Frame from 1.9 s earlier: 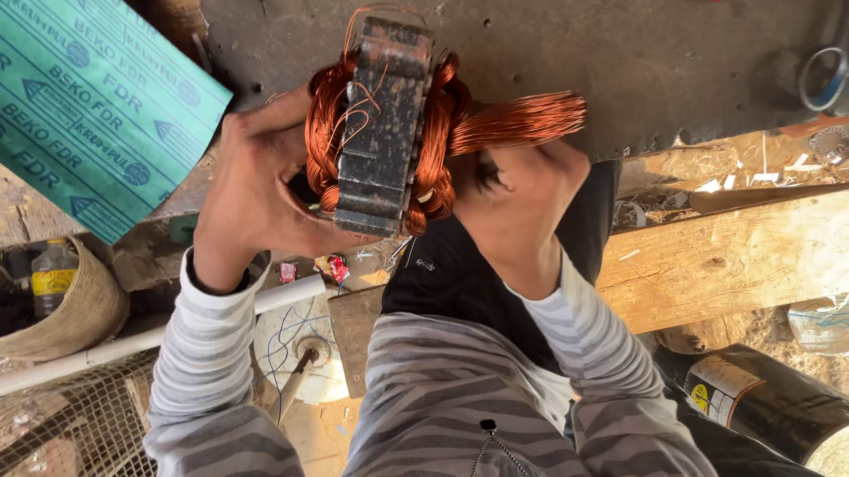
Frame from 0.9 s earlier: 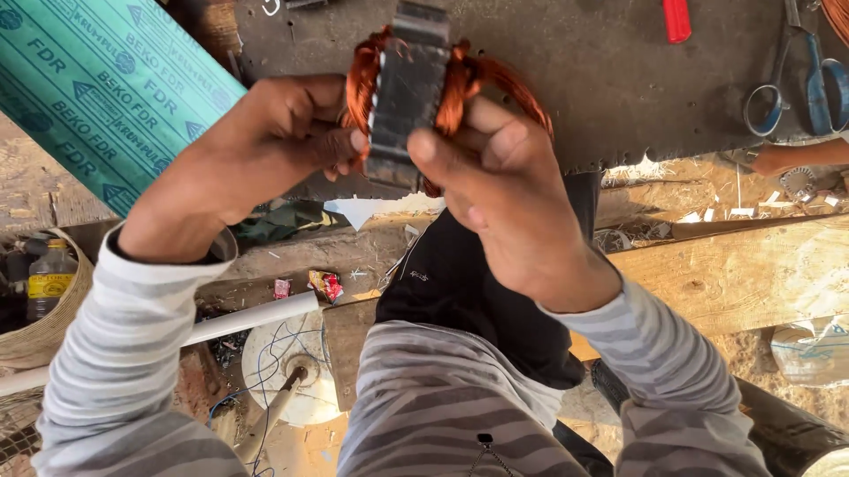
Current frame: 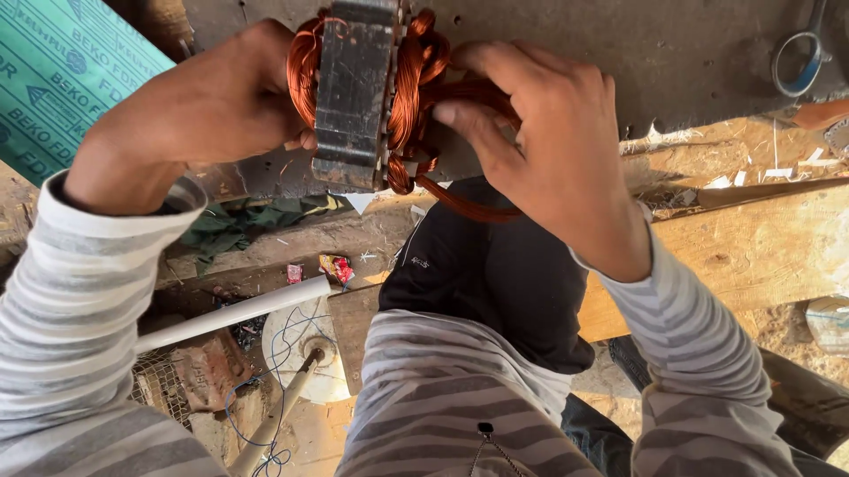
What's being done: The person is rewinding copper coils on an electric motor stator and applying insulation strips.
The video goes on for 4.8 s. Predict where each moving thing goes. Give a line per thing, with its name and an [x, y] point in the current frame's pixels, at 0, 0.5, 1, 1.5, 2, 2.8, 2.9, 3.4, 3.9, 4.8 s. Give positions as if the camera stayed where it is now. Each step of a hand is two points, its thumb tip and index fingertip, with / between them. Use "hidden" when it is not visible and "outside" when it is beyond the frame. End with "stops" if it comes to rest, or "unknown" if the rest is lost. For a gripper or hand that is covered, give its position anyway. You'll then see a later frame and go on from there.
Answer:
motor stator with copper coils: [356, 90] [357, 92] [354, 92] [335, 101] [339, 104] [349, 103] [358, 101] [357, 102] [367, 106] [370, 99]
left hand: [302, 121]/[324, 127] [323, 129]/[322, 142] [307, 118]/[322, 98] [273, 158]/[247, 93] [296, 161]/[313, 62] [335, 161]/[345, 65] [314, 162]/[320, 56] [303, 155]/[303, 33] [312, 158]/[274, 100] [311, 166]/[281, 85]
right hand: [437, 106]/[455, 60] [493, 69]/[507, 50] [442, 110]/[439, 99] [432, 120]/[432, 121] [439, 131]/[431, 128] [427, 125]/[421, 124] [439, 121]/[433, 129] [435, 133]/[432, 132] [428, 182]/[442, 177] [450, 162]/[454, 152]

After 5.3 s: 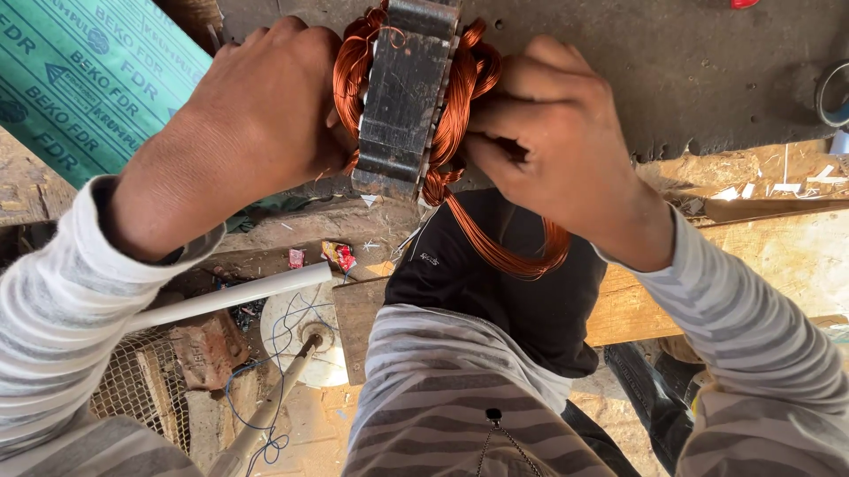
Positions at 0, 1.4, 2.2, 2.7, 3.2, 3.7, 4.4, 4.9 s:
motor stator with copper coils: [405, 95] [408, 79] [393, 91] [396, 95] [389, 97] [402, 111] [404, 102] [401, 99]
left hand: [337, 150]/[309, 83] [346, 142]/[388, 91] [317, 121]/[327, 85] [324, 112]/[309, 80] [377, 117]/[368, 88] [369, 104]/[333, 89] [382, 103]/[355, 87] [381, 102]/[358, 80]
right hand: [479, 136]/[478, 131] [403, 174]/[398, 133] outside/[561, 27] [568, 34]/[591, 85] [510, 118]/[506, 112] [484, 156]/[479, 156] [464, 124]/[479, 110] [588, 106]/[577, 47]

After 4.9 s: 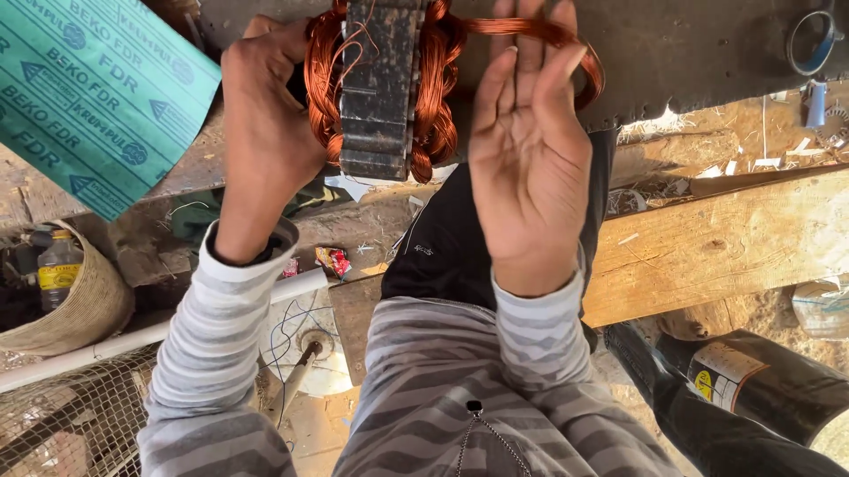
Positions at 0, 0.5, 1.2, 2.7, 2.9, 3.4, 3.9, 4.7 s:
left hand: [359, 87]/[335, 66] [357, 90]/[339, 68] [303, 78]/[303, 69] [313, 97]/[298, 89] [340, 115]/[344, 102] [388, 112]/[366, 55] [338, 120]/[344, 81] [347, 120]/[349, 77]
right hand: [567, 73]/[551, 16] [579, 98]/[565, 64] [487, 120]/[463, 124] [492, 93]/[481, 100] [492, 92]/[479, 95] [477, 99]/[474, 96] [476, 102]/[475, 103] [472, 109]/[469, 108]

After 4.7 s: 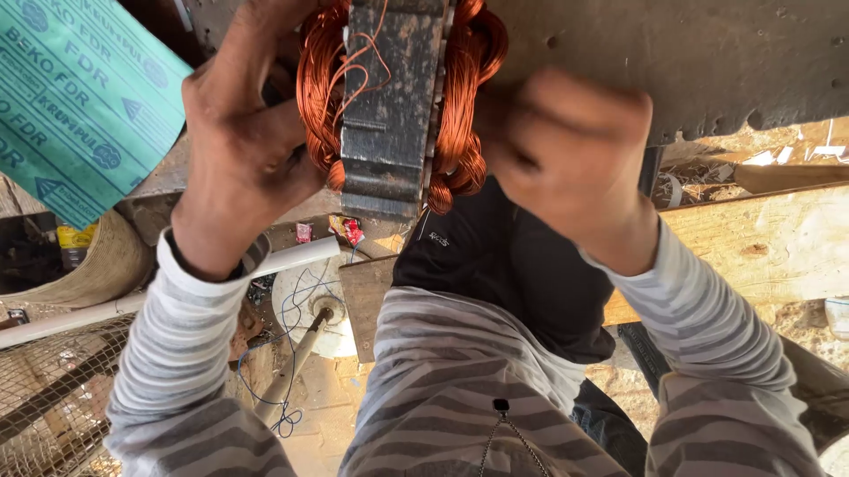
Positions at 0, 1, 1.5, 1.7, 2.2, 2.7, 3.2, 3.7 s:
small white insulation strip: hidden hidden hidden [659, 97] [643, 155] [450, 159] hidden hidden
left hand: [352, 125]/[355, 81] [360, 129]/[368, 71] [415, 212]/[354, 162] [440, 188]/[375, 88] [371, 200]/[352, 112] [372, 190]/[358, 109] [369, 197]/[358, 113] [362, 196]/[352, 107]

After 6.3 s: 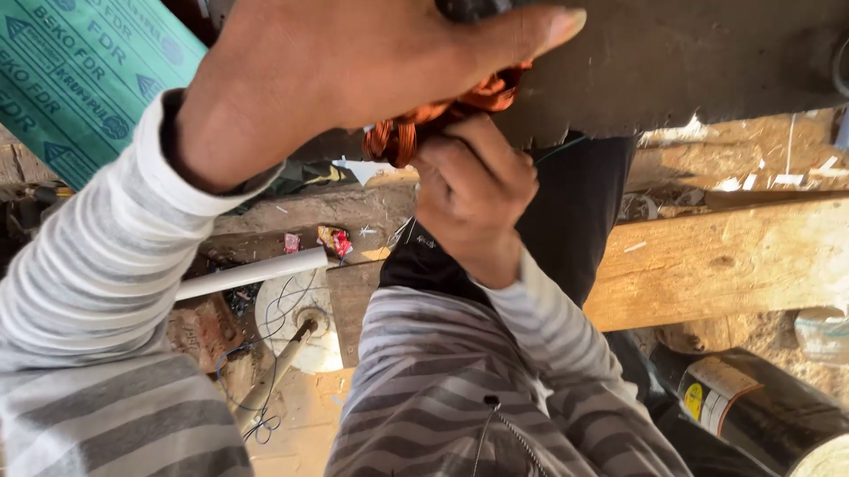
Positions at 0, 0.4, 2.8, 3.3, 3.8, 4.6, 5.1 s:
motor stator with copper coils: [444, 60] [428, 61] [424, 61] [426, 47] [426, 56] [425, 66] [418, 55]
left hand: [525, 53]/[486, 19] [538, 32]/[493, 29] [550, 70]/[451, 14] [399, 206]/[273, 136] unknown
right hand: [414, 149]/[422, 150] [454, 113]/[446, 100] [502, 194]/[498, 188] [541, 112]/[581, 25] [453, 240]/[455, 201] [514, 114]/[512, 124] [485, 64]/[494, 70]

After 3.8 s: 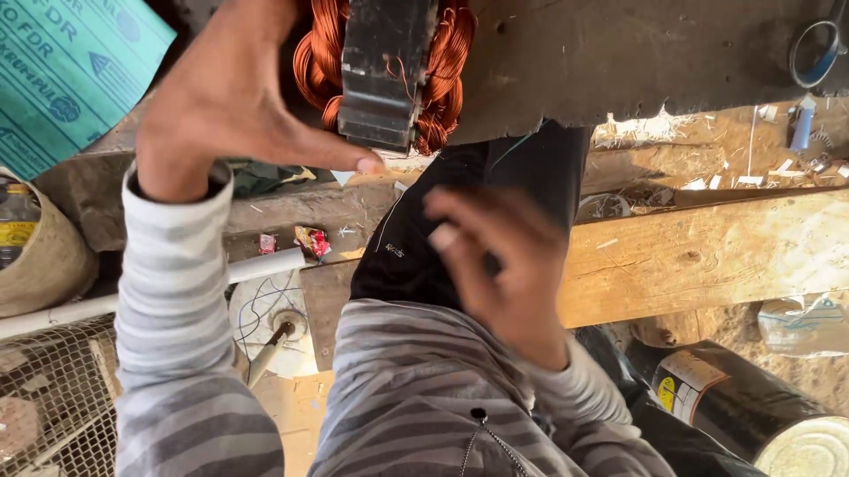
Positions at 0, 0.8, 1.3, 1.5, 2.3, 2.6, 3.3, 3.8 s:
motor stator with copper coils: [405, 46] [405, 58] [397, 46] [392, 44] [390, 49] [408, 57] [394, 71] [419, 79]
right hand: [435, 234]/[436, 195] [495, 108]/[493, 117] [465, 57]/[474, 62] [468, 66]/[467, 60] [482, 62]/[481, 69] [486, 72]/[499, 81] [494, 76]/[489, 85] [491, 85]/[497, 92]

